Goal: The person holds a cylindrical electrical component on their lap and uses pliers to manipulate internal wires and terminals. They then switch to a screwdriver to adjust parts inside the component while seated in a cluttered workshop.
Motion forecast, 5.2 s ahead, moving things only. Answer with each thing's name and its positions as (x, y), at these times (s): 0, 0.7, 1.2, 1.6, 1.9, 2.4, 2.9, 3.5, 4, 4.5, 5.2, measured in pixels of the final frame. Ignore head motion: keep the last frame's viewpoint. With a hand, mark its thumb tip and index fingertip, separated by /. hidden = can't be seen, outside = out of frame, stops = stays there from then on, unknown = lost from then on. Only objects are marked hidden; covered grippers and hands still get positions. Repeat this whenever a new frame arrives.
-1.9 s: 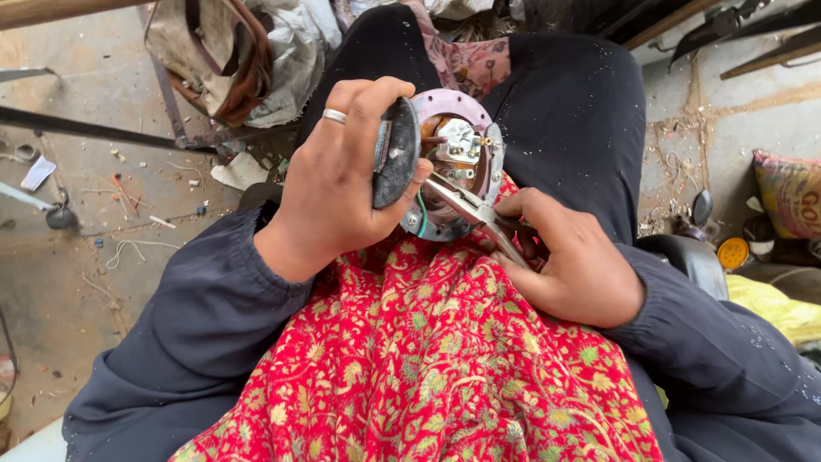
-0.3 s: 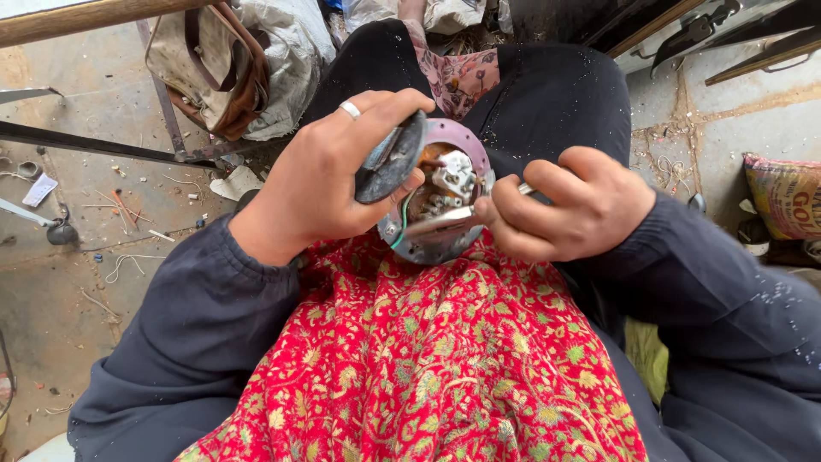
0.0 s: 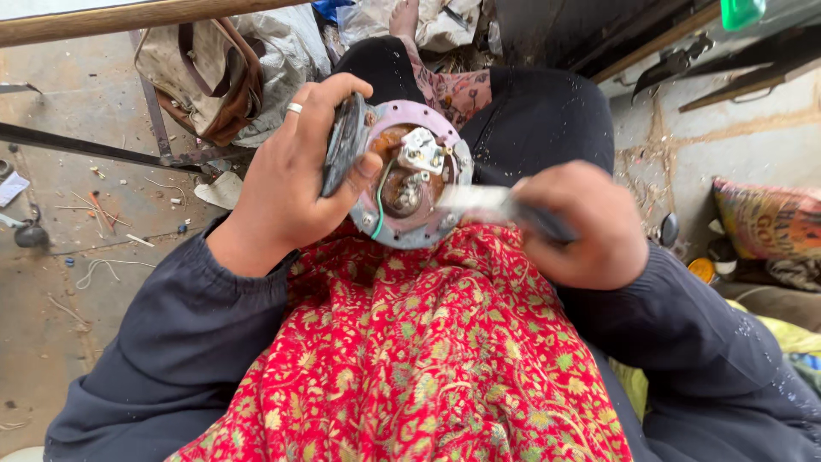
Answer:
grey cylindrical electrical component: (410, 175) (402, 177) (405, 182) (410, 190) (395, 173) (415, 130) (431, 137) stops
round black cover plate: (344, 144) (356, 147) (367, 151) (368, 160) (353, 161) (377, 160) (393, 172) (388, 158) stops
metal long-nose pliers: (494, 205) (514, 2) outside outside outside (482, 208) stops
left hand: (385, 156)/(362, 87) (392, 159)/(358, 89) (401, 163)/(369, 93) (406, 178)/(370, 105) (416, 218)/(345, 104) (445, 214)/(355, 107) (455, 232)/(357, 110) (451, 207)/(369, 106) (446, 205)/(368, 103) stops
right hand: (523, 208)/(518, 177) (502, 36)/(511, 34) (445, 200)/(430, 183) unknown

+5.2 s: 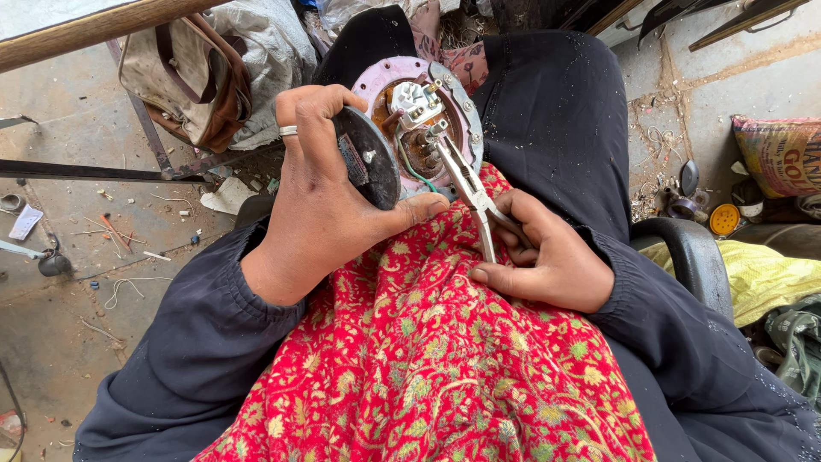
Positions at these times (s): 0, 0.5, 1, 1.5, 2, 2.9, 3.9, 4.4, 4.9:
grey cylindrical electrical component: (418, 126) (411, 119) (409, 112) (402, 107) (405, 101) (392, 100) (400, 92) (404, 101) (406, 113)
round black cover plate: (367, 157) (359, 149) (352, 132) (347, 123) (337, 112) (354, 109) (360, 115) (362, 124) (358, 125)
metal long-nose pliers: (480, 201) (482, 179) (488, 150) (477, 149) outside outside outside outside outside
left hand: (439, 202)/(346, 108) (438, 193)/(339, 106) (432, 174)/(331, 91) (421, 162)/(322, 80) (408, 148)/(319, 58) (414, 151)/(323, 50) (414, 150)/(333, 61) (413, 161)/(343, 71) (410, 161)/(335, 69)
right hand: (481, 278)/(484, 230) (495, 230)/(493, 174) (523, 195)/(493, 153) (507, 172)/(477, 166) (614, 26)/(584, 3) (432, 95)/(438, 80) (429, 124)/(440, 115) (438, 147)/(431, 125) outside

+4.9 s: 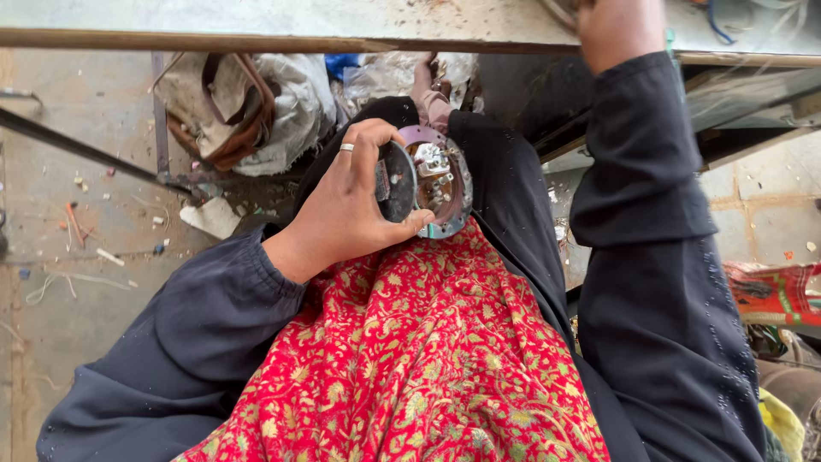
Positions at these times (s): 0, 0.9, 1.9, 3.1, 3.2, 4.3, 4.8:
round black cover plate: (396, 181) (389, 182) (389, 195) (394, 207) stops
metal long-nose pliers: (562, 13) (461, 224) (463, 223) (479, 217) (480, 216) (487, 223) (492, 223)
left hand: (428, 217)/(393, 137) (424, 217)/(387, 137) (418, 230)/(397, 152) (419, 241)/(406, 164) stops
right hand: outside (468, 281)/(472, 256) (470, 262)/(481, 231) (484, 238)/(481, 224) (485, 238)/(480, 223) (453, 289)/(481, 245) (451, 290)/(477, 242)

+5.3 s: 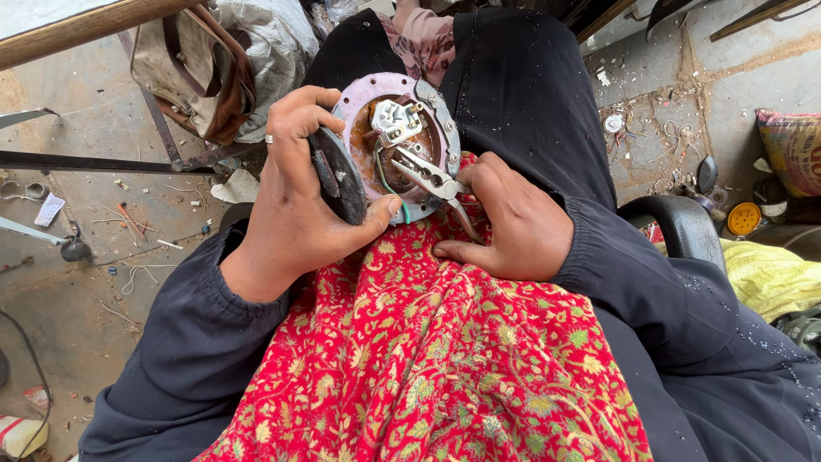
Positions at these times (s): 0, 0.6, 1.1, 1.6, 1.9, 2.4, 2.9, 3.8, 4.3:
grey cylindrical electrical component: (399, 145) (398, 146) (403, 158) (402, 159) (393, 149) (342, 82) (342, 95) (406, 75) (453, 165)
round black cover plate: (339, 176) (335, 174) (337, 187) (340, 189) (342, 176) (274, 77) (268, 86) outside (497, 45)
metal long-nose pliers: (449, 189) (452, 196) (442, 201) (446, 202) (449, 183) (409, 87) (400, 98) outside (560, 91)
left hand: (396, 201)/(331, 123) (393, 202)/(327, 121) (385, 215)/(335, 137) (386, 218)/(339, 140) (398, 208)/(338, 125) (336, 89)/(253, 30) (333, 106)/outside (397, 201)/(319, 1) (395, 267)/(402, 121)
right hand: (442, 257)/(460, 183) (481, 231)/(469, 202) (476, 232)/(463, 201) (455, 242)/(465, 206) (466, 208)/(461, 166) (422, 111)/(439, 88) (424, 114)/(433, 86) (575, 9)/outside (569, 123)/(595, 114)

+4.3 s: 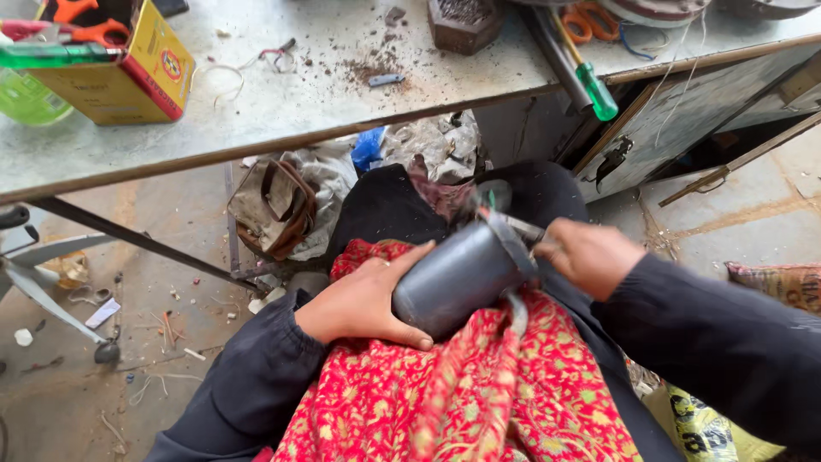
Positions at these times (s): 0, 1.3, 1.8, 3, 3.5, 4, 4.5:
grey cylindrical electrical component: (462, 273) (462, 300) (471, 328) (437, 317) (440, 310) stops
round black cover plate: (485, 201) (464, 228) (491, 257) (425, 242) stops
metal long-nose pliers: (529, 231) (512, 262) (528, 290) (519, 318) (523, 315) (519, 304) (519, 306)
left hand: (422, 349)/(426, 247) (452, 354)/(442, 258) (441, 380)/(463, 280) (434, 380)/(405, 271) (442, 370)/(411, 272) (443, 369)/(412, 270) (442, 365)/(411, 264)
right hand: (538, 250)/(555, 245) (526, 282)/(529, 258) (536, 283)/(524, 251) (544, 366)/(507, 334) (544, 328)/(514, 337) (554, 333)/(520, 332) (553, 339)/(522, 334)

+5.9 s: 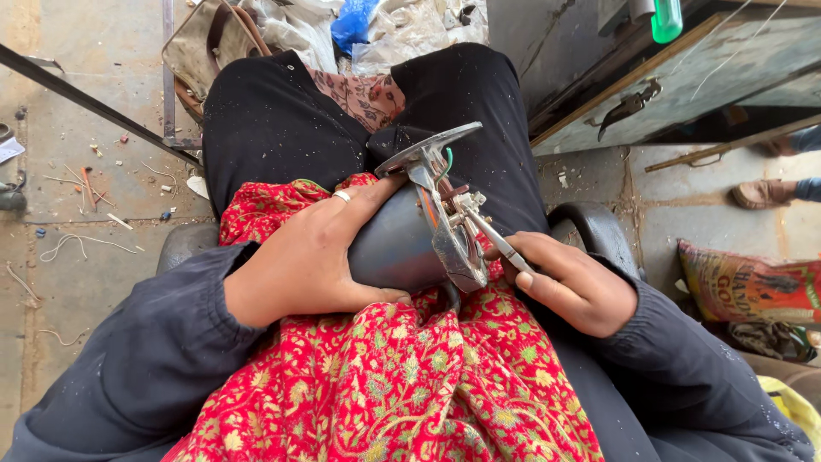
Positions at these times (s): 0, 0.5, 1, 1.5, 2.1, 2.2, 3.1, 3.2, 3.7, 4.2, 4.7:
grey cylindrical electrical component: (413, 237) (413, 233) (421, 232) (428, 228) (425, 239) (424, 236) (423, 225) (418, 224) (416, 224) (384, 218) (430, 214)
round black cover plate: (430, 146) (422, 144) (430, 145) (440, 142) (453, 151) (450, 147) (497, 170) (493, 177) (527, 255) (489, 304) (463, 300)
metal long-nose pliers: (505, 249) (500, 246) (500, 230) (505, 225) (503, 225) (502, 221) (529, 221) (521, 225) (534, 218) (517, 218) (500, 226)
left hand: (400, 300)/(398, 175) (407, 297)/(396, 175) (412, 298)/(402, 170) (416, 295)/(410, 169) (404, 297)/(417, 173) (403, 297)/(416, 171) (375, 253)/(390, 157) (378, 245)/(385, 152) (361, 255)/(387, 163) (312, 159)/(363, 184) (397, 260)/(421, 147)
right hand: (526, 280)/(500, 246) (513, 280)/(500, 235) (519, 263)/(503, 231) (512, 270)/(497, 215) (518, 252)/(513, 205) (519, 249)/(513, 204) (527, 241)/(531, 198) (524, 247)/(528, 204) (556, 247)/(552, 205) (552, 237)/(544, 199) (531, 253)/(520, 211)

